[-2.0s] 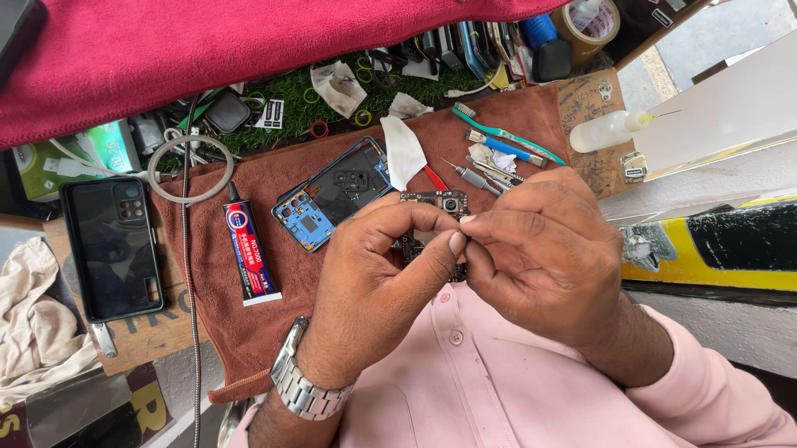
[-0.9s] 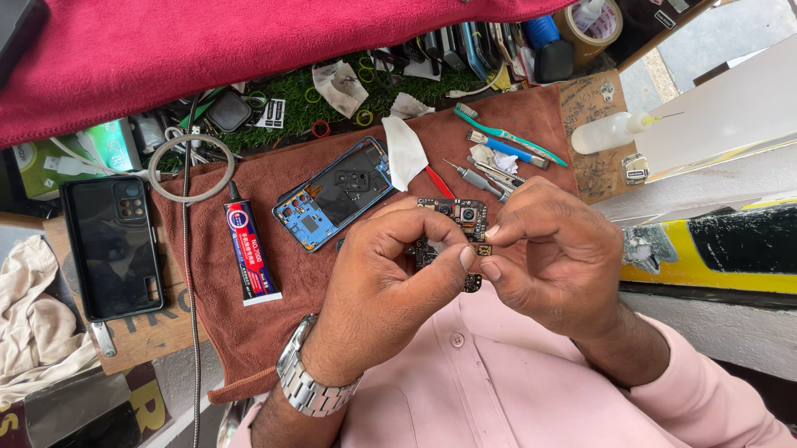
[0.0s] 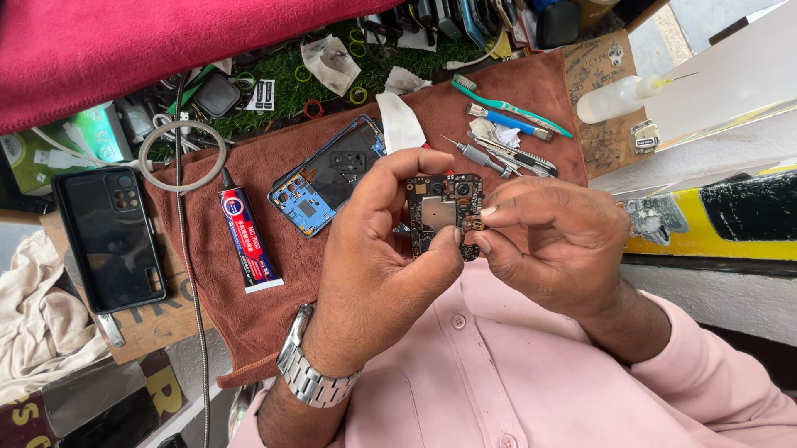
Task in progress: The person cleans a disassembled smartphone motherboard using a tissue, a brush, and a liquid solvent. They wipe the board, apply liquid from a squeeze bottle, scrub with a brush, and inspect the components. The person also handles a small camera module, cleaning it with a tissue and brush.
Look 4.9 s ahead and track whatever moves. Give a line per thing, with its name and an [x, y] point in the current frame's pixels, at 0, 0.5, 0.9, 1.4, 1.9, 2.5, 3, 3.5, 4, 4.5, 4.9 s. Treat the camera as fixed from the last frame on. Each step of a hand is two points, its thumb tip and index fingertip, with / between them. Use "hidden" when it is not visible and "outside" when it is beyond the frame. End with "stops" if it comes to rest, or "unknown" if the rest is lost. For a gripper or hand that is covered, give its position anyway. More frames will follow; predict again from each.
smartphone motherboard: [445, 217] [449, 218] [445, 218] [444, 221] [441, 226] [439, 230] [275, 167] [417, 184] [421, 198] [435, 198] [429, 197]
left hand: [455, 233]/[441, 155] [454, 229]/[451, 173] [451, 231]/[452, 173] [452, 233]/[451, 177] [454, 237]/[452, 187] [450, 243]/[446, 199] [313, 170]/[246, 125] [435, 192]/[414, 179] [447, 201]/[432, 193] stops
right hand: [477, 237]/[490, 212] [473, 235]/[489, 216] [472, 236]/[486, 218] [476, 241]/[491, 220] [470, 239]/[481, 224] [478, 256]/[485, 227] [474, 188]/[474, 176] [478, 211]/[473, 187] [477, 213]/[461, 192] [467, 212]/[466, 200] [465, 209]/[462, 198]

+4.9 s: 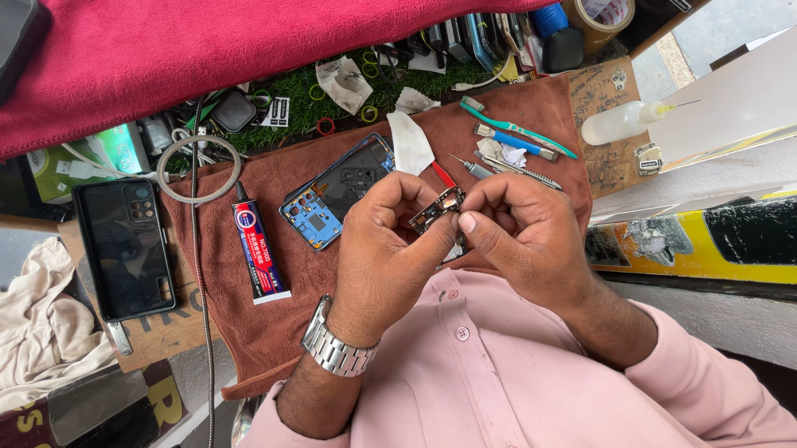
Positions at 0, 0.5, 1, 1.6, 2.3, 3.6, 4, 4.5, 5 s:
smartphone motherboard: [437, 210] [433, 207] [438, 222] [446, 231] [288, 199] [296, 210] stops
small camera module: hidden hidden hidden [453, 209] hidden [431, 220] [359, 176] [409, 176] [447, 203]
white tissue: [410, 143] [410, 143] [410, 143] [410, 143] [410, 143] [410, 143] [403, 144] [468, 188] [457, 227]
left hand: [453, 216]/[439, 210] [450, 215]/[431, 184] [453, 213]/[442, 199] [459, 217]/[445, 201] [291, 200]/[276, 169] [417, 239]/[422, 209] [359, 191]/[355, 161] [405, 192]/[405, 161] [442, 218]/[445, 190]
right hand: [470, 222]/[467, 211] [466, 223]/[460, 214] [469, 219]/[465, 206] [471, 216]/[466, 205] [538, 301]/[567, 265] [464, 196]/[470, 178] [422, 153]/[431, 145] [483, 175]/[485, 175] [470, 212]/[482, 189]

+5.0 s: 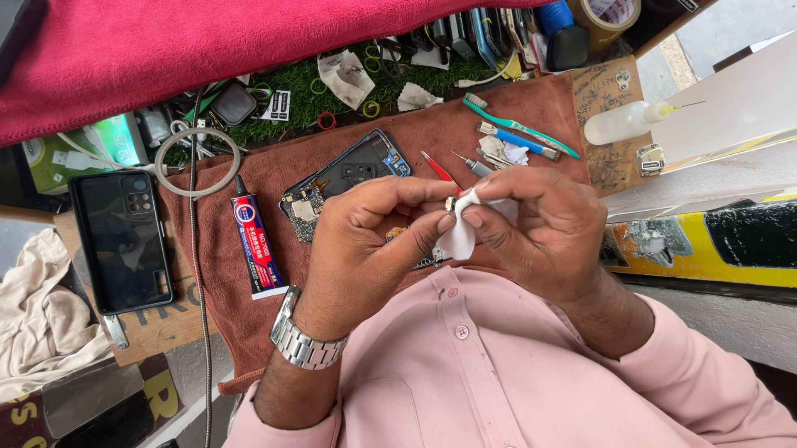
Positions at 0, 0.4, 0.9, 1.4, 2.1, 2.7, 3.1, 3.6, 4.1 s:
smartphone motherboard: [301, 210] [301, 210] [301, 210] [301, 210] [301, 210] [301, 210] [297, 225] [299, 222] [349, 234]
small camera module: [451, 204] [455, 213] [475, 230] [474, 230] [474, 230] [470, 252] [472, 250] [468, 250] [468, 256]
white tissue: [461, 229] [454, 235] [484, 225] [470, 186] [456, 168] stops
left hand: [446, 219]/[449, 192] [451, 226]/[458, 198] [469, 241]/[474, 214] outside [460, 241]/[467, 217] [444, 238]/[455, 202] [284, 216]/[270, 188] [292, 230]/[281, 200] [347, 237]/[333, 182]
right hand: [474, 214]/[486, 191] [463, 228]/[474, 204] [492, 198]/[492, 188] [479, 174]/[480, 158] [515, 238]/[505, 207] [481, 265]/[473, 239] [477, 261]/[474, 234] [472, 263]/[469, 236] [472, 271]/[469, 244]

